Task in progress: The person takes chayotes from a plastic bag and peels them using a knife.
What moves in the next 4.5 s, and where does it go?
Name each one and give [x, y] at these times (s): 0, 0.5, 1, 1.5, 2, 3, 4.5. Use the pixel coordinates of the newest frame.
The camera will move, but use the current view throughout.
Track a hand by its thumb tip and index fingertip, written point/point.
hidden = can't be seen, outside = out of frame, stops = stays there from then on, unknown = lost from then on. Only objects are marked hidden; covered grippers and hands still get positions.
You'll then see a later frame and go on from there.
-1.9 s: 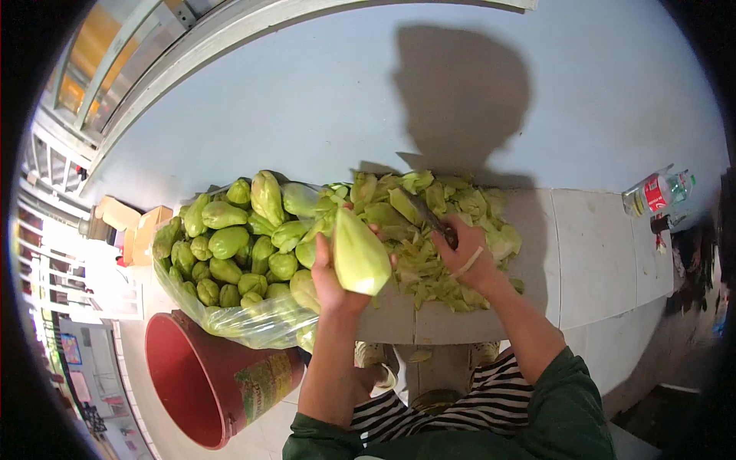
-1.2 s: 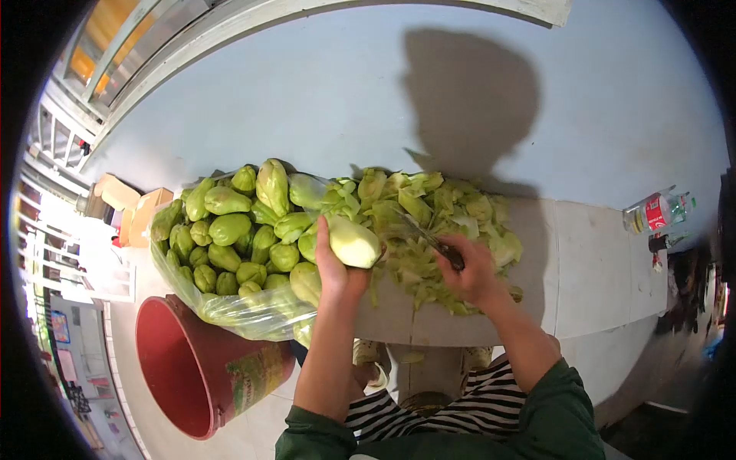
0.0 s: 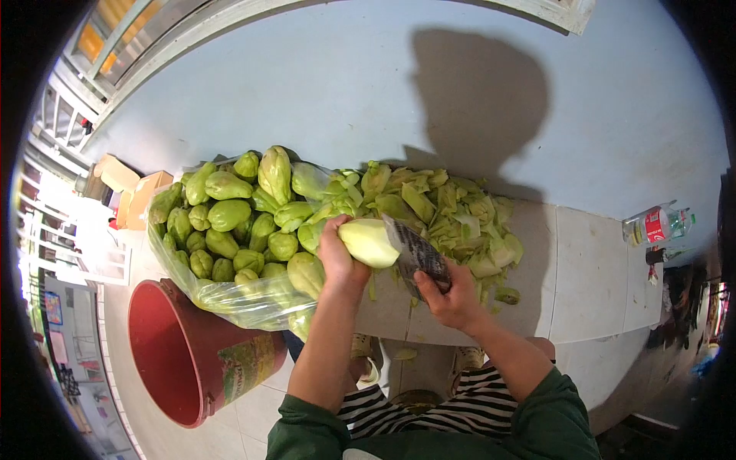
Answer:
peeled chayote: [369, 243] [371, 246] [377, 252] [383, 252] [405, 247] [411, 244] [424, 246]
black-bladed cleaver knife: [416, 255] [415, 258] [409, 260] [410, 252] [438, 236] [430, 229] [415, 268]
left hand: [342, 216]/[353, 215] [337, 215]/[347, 213] [355, 223]/[360, 222] [358, 217]/[363, 216] [398, 245]/[396, 228] [398, 244]/[397, 228] [414, 249]/[414, 227]
right hand: [417, 277]/[423, 278] [414, 281]/[419, 281] [406, 283]/[409, 279] [413, 279]/[416, 273] [429, 280]/[438, 264] [420, 277]/[426, 261] [408, 285]/[413, 268]

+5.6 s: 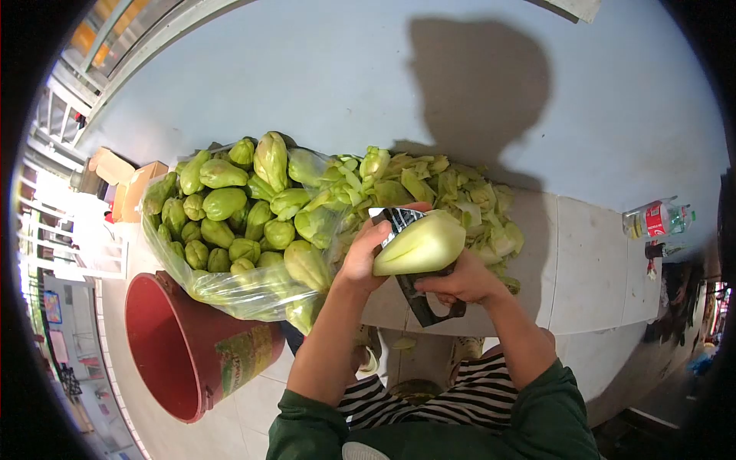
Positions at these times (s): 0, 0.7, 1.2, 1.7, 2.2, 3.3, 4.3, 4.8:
peeled chayote: [422, 244] [387, 229] [399, 214] [349, 196] [251, 195] [363, 207] [362, 209] [383, 219]
black-bladed cleaver knife: [416, 276] [417, 231] [464, 236] [479, 193] [463, 190] [424, 226] [424, 229] [425, 222]
peeled chayote half: hidden [452, 217] [468, 191] [459, 204] stops
left hand: [387, 223]/[423, 207] [351, 199]/[404, 190] [397, 217]/[393, 196] [346, 208]/[336, 178] [246, 227]/[238, 175] [329, 180]/[369, 175] [325, 183]/[366, 179] [350, 192]/[383, 184]
right hand: [418, 286]/[419, 266] [422, 268]/[426, 255] [461, 214]/[469, 219] [473, 211]/[475, 215] [463, 217]/[471, 221] [431, 235]/[444, 251] [429, 236]/[444, 254] [429, 232]/[439, 255]

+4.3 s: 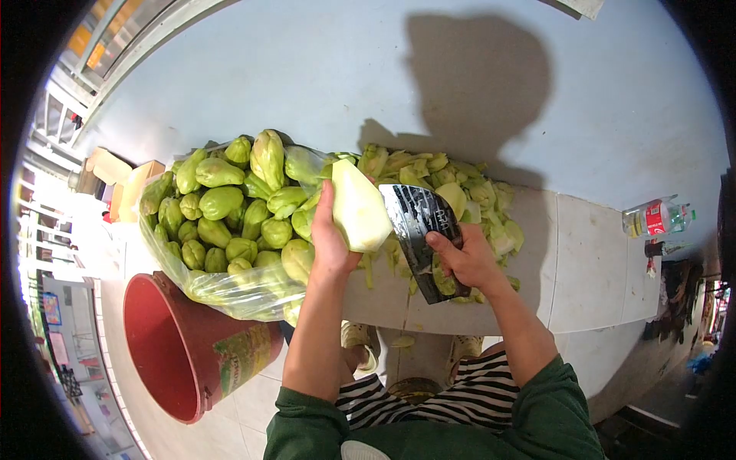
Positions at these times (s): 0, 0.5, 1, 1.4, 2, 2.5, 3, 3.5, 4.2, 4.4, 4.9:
peeled chayote: [360, 208] [381, 218] [394, 228] [392, 221] [393, 230] [369, 201] [333, 206] [329, 208] [343, 209] [341, 211] [363, 213]
black-bladed cleaver knife: [423, 228] [424, 221] [426, 224] [427, 220] [420, 218] [416, 214] [374, 253] [369, 260] [372, 255] [369, 255] [365, 246]
left hand: [322, 182]/[363, 177] [347, 190]/[381, 182] [363, 190]/[397, 189] [363, 191]/[397, 187] [366, 193]/[390, 190] [379, 193]/[380, 190] [291, 202]/[322, 180] [290, 208]/[317, 184] [302, 208]/[333, 184] [301, 211]/[330, 185] [327, 217]/[351, 190]
right hand: [429, 235]/[444, 254] [428, 232]/[438, 254] [426, 235]/[437, 257] [414, 244]/[426, 253] [409, 247]/[422, 246] [414, 240]/[425, 232] [408, 279]/[410, 266] [405, 284]/[403, 269] [404, 278]/[404, 268] [403, 279]/[404, 269] [399, 282]/[403, 263]

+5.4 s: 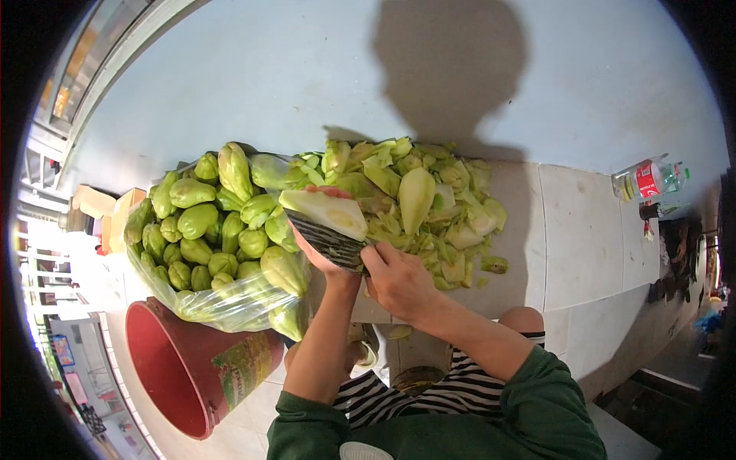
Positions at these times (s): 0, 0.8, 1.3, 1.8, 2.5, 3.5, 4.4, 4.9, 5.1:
peeled chayote: [327, 213] [337, 207] [333, 212] [329, 218] [327, 216] [325, 216] [348, 224] stops
black-bladed cleaver knife: [330, 243] [358, 222] [383, 217] [392, 215] [391, 216] [392, 218] [376, 212] stops
left hand: [290, 219]/[311, 190] [303, 201]/[333, 180] [310, 194]/[340, 181] [277, 194]/[327, 180] [278, 194]/[325, 179] [279, 195]/[323, 179] [302, 195]/[343, 181] [311, 193]/[351, 183] [313, 192]/[350, 182]
right hand: [368, 274]/[368, 261] [376, 250]/[383, 237] [398, 244]/[403, 227] [399, 230]/[415, 239] [399, 232]/[415, 238] [400, 235]/[414, 234] [377, 233]/[398, 244] [373, 230]/[394, 239] [371, 237]/[389, 241]

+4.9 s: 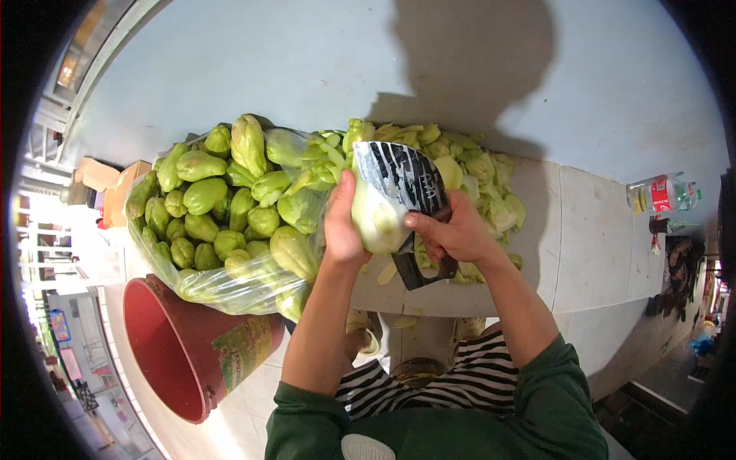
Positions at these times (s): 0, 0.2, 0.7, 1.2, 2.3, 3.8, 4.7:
peeled chayote: [377, 210] [379, 210] [378, 211] [381, 211] [335, 191] [355, 200] [373, 208]
black-bladed cleaver knife: [408, 193] [410, 194] [409, 195] [410, 193] [452, 157] [407, 196] [410, 188]
left hand: [340, 173]/[383, 165] [341, 171]/[380, 164] [343, 172]/[380, 164] [350, 171]/[380, 164] [285, 166]/[332, 143] [315, 169]/[353, 165] [341, 172]/[377, 172]
right hand: [406, 217]/[425, 229] [403, 226]/[419, 231] [399, 229]/[417, 232] [403, 230]/[420, 228] [434, 183]/[447, 182] [408, 214]/[422, 220] [409, 209]/[426, 223]

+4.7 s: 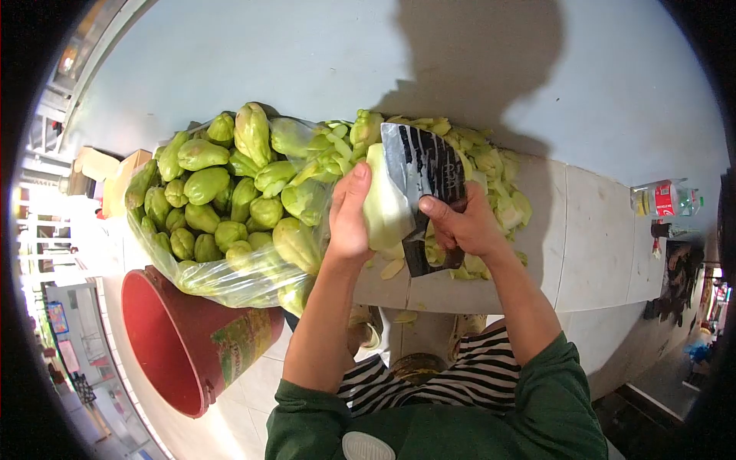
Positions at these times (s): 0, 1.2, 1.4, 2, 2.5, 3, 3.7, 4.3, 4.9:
peeled chayote: [385, 201] [380, 206] [382, 206] [374, 191] [381, 195] [384, 192] [385, 187] [332, 175] [355, 177]
black-bladed cleaver knife: [423, 182] [423, 182] [423, 182] [415, 192] [421, 185] [420, 184] [422, 179] [363, 219] [364, 215]
left hand: [353, 163]/[390, 165] [383, 196]/[395, 156] [353, 162]/[381, 162] [340, 157]/[371, 151] [354, 159]/[382, 156] [353, 162]/[379, 156] [359, 157]/[396, 149] [293, 182]/[311, 147] [316, 184]/[341, 152]
right hand: [422, 203]/[437, 218] [422, 200]/[437, 211] [421, 199]/[437, 212] [413, 213]/[431, 227] [416, 206]/[437, 224] [412, 208]/[427, 225] [411, 211]/[425, 217] [399, 249]/[403, 237] [400, 246]/[402, 232]

